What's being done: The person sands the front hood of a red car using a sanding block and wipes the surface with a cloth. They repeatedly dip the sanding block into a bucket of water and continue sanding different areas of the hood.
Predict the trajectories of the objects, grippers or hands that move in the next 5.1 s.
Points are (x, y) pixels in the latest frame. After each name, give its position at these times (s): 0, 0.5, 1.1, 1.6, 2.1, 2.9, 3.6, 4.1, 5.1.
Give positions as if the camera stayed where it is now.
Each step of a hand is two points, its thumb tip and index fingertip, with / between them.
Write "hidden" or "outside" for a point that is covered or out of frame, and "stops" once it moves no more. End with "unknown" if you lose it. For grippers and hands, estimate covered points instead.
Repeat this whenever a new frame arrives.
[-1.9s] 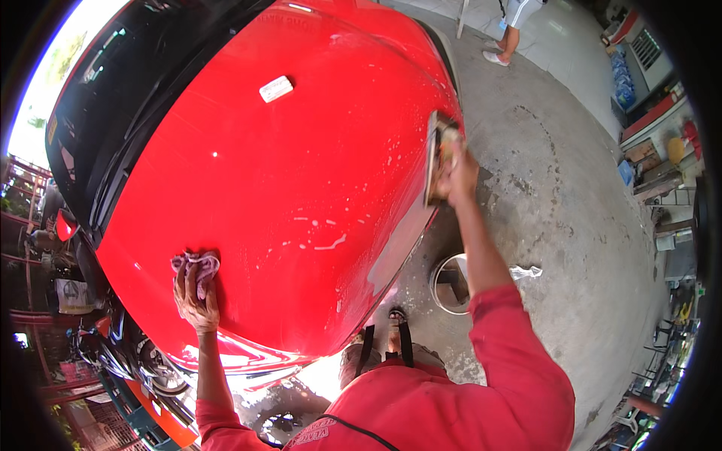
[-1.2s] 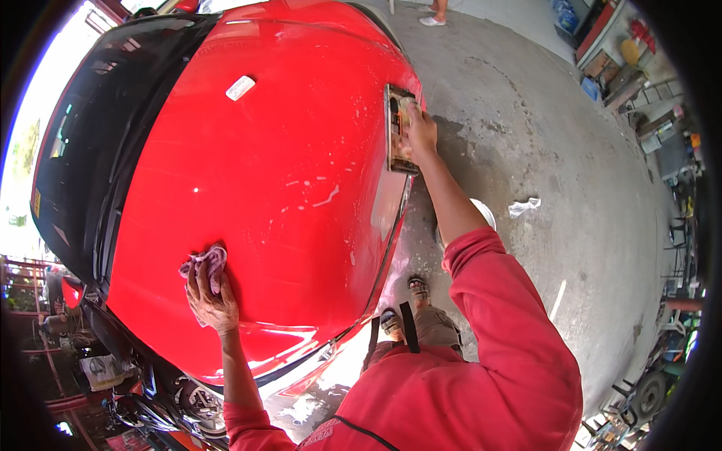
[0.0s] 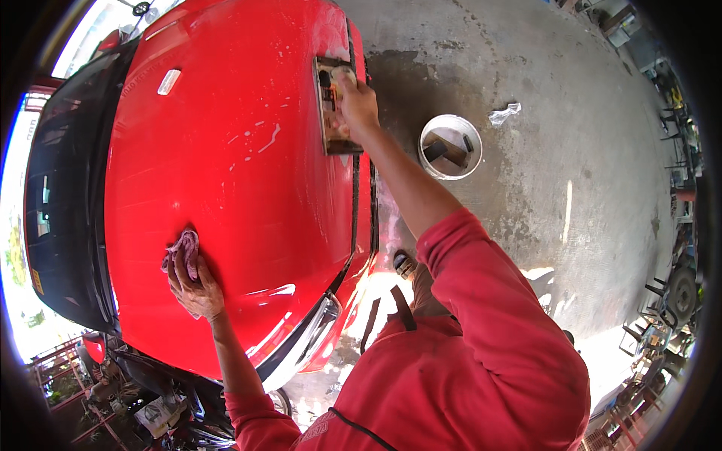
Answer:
rectangular sanding block with handle: (336, 106) (340, 103) (347, 87) (336, 101) (334, 128) (324, 60) (427, 72) (551, 103) outside
purple cloth: (183, 253) (181, 257) (182, 253) (182, 258) (183, 262) (181, 262) (289, 256) (291, 182) (310, 43)
left hand: (197, 257)/(177, 249) (197, 264)/(177, 255) (196, 264)/(180, 253) (198, 269)/(185, 257) (201, 271)/(183, 263) (198, 273)/(185, 261) (305, 264)/(292, 253) (476, 289)/(479, 292) (320, 49)/(302, 65)
right hand: (340, 74)/(338, 87) (348, 73)/(343, 87) (360, 60)/(351, 76) (348, 67)/(339, 81) (342, 101)/(335, 110) (327, 31)/(325, 44) (439, 59)/(437, 65) (535, 91)/(531, 78) outside

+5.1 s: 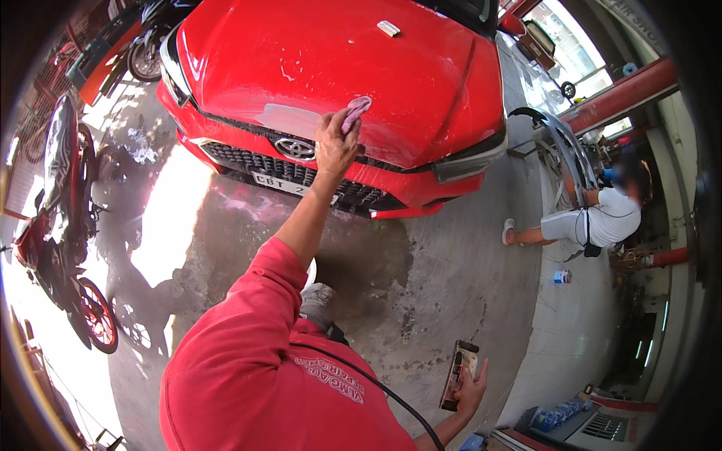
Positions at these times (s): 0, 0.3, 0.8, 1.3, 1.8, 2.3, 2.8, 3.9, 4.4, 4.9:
rectangular sanding block with handle: (459, 374) (462, 320) (501, 236) (524, 157) (440, 73) (441, 82) (450, 83) hidden hidden hidden
purple cloth: (354, 112) (376, 126) (246, 84) (390, 100) (419, 108) stops
left hand: (354, 124)/(343, 108) (381, 147)/(382, 122) (253, 98)/(247, 86) (413, 101)/(391, 89) (358, 121)/(326, 124) (307, 109)/(275, 118) (315, 118)/(281, 125) (291, 126)/(275, 138) (302, 127)/(280, 139) (295, 127)/(274, 136)
right hand: (463, 372)/(484, 361) (470, 314)/(477, 306) (514, 223)/(517, 216) (533, 163)/(526, 152) (459, 78)/(438, 67) (455, 78)/(425, 69) (458, 77)/(438, 69) unknown

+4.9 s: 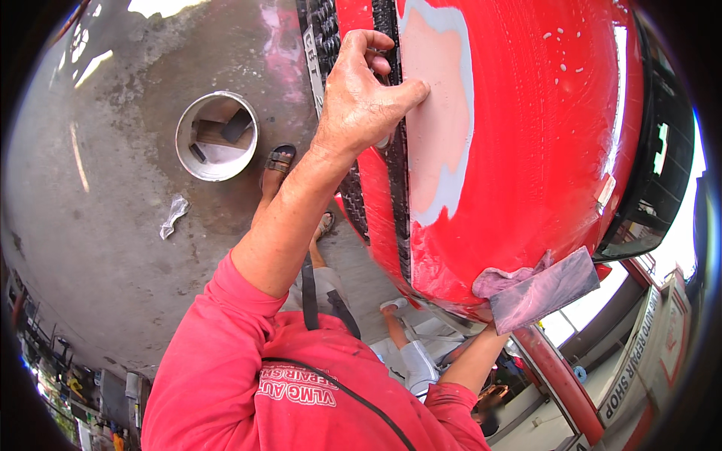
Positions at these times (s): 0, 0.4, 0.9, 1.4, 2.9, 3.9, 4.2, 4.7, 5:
left hand: (420, 88)/(383, 48) (415, 86)/(387, 50) (421, 87)/(389, 49) (419, 87)/(389, 47) (422, 75)/(391, 48) (430, 139)/(378, 76) (429, 190)/(392, 96) (461, 36)/outside (465, 177)/(435, 93)

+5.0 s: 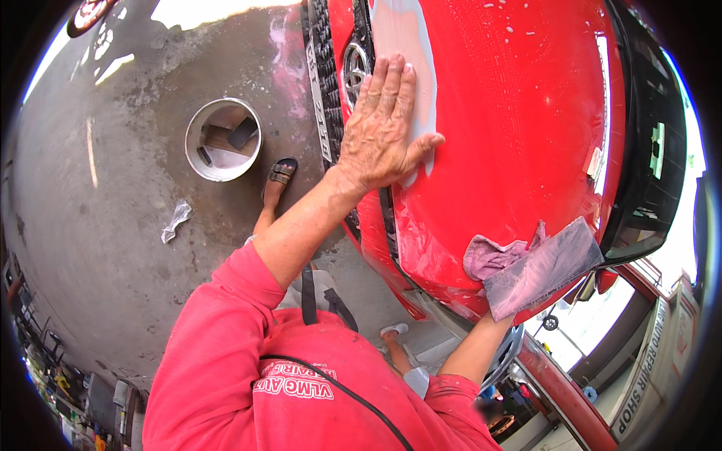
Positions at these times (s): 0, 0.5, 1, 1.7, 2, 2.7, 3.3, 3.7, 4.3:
rectangular sanding block with handle: hidden (525, 243) (319, 242) (231, 158) (229, 143) (219, 150) stops
purple cloth: (494, 256) (494, 256) (494, 256) (251, 154) (248, 147) (279, 114) outside outside (485, 216)
left hand: (443, 141)/(407, 68) (435, 291)/(435, 244) (287, 227)/(298, 212) (216, 145)/(221, 148) (224, 131)/(218, 134) (212, 136)/(213, 135) (215, 135)/(215, 134) (217, 141)/(219, 137) (214, 139)/(213, 130)

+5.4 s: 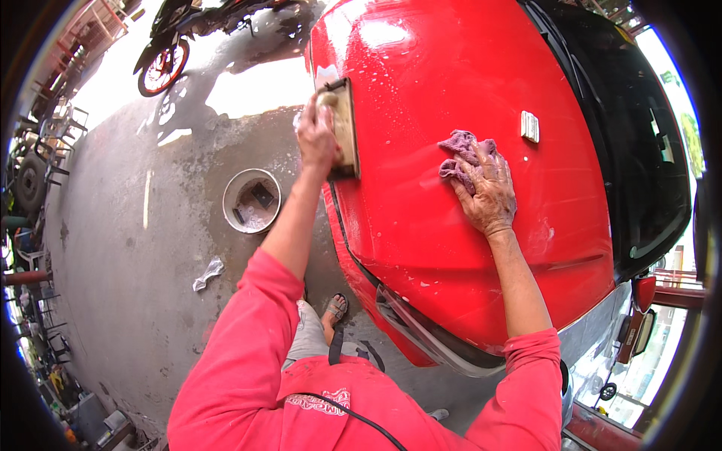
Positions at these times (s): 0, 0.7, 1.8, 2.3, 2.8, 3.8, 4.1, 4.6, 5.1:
rectangular sanding block with handle: (337, 129) (362, 237) (358, 201) (346, 75) (336, 58) (335, 64) (336, 105) (346, 138) (351, 136)
purple cloth: (466, 158) (473, 171) (483, 197) (499, 218) (498, 221) (484, 200) (483, 191) stops
left hand: (326, 115)/(319, 102) (351, 221)/(344, 195) (347, 188)/(342, 165) (346, 64)/(335, 45) (321, 46)/(318, 38) (327, 50)/(327, 42) (331, 78)/(330, 70) (341, 113)/(338, 99) (341, 106)/(336, 90)
right hand: (451, 183)/(457, 159) (463, 207)/(476, 176) (460, 225)/(486, 203) (475, 238)/(509, 224) (474, 239)/(508, 227) (452, 216)/(490, 202) (451, 203)/(485, 190) (454, 204)/(490, 191) (460, 211)/(491, 193)

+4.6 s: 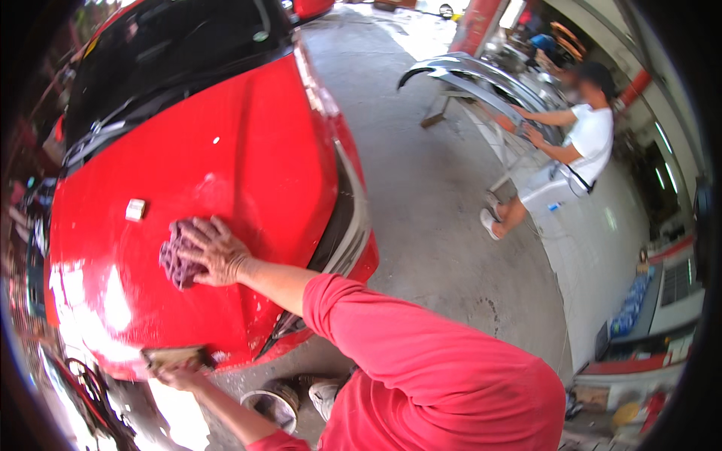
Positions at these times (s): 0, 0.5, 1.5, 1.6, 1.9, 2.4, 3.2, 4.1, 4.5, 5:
rectangular sanding block with handle: (178, 361) (173, 361) (221, 356) (232, 355) (168, 380) (159, 374) (228, 353) (175, 358) (170, 374) (174, 378)
left hand: (160, 368)/(152, 368) (153, 371)/(144, 372) (197, 375)/(183, 376) (211, 371)/(194, 373) (160, 389)/(152, 388) (147, 378)/(140, 377) (215, 358)/(197, 358) (165, 361)/(155, 359) (165, 380)/(155, 378) (169, 382)/(158, 381)
right hand: (196, 282)/(180, 250) (201, 275)/(180, 251) (203, 267)/(183, 244) stops

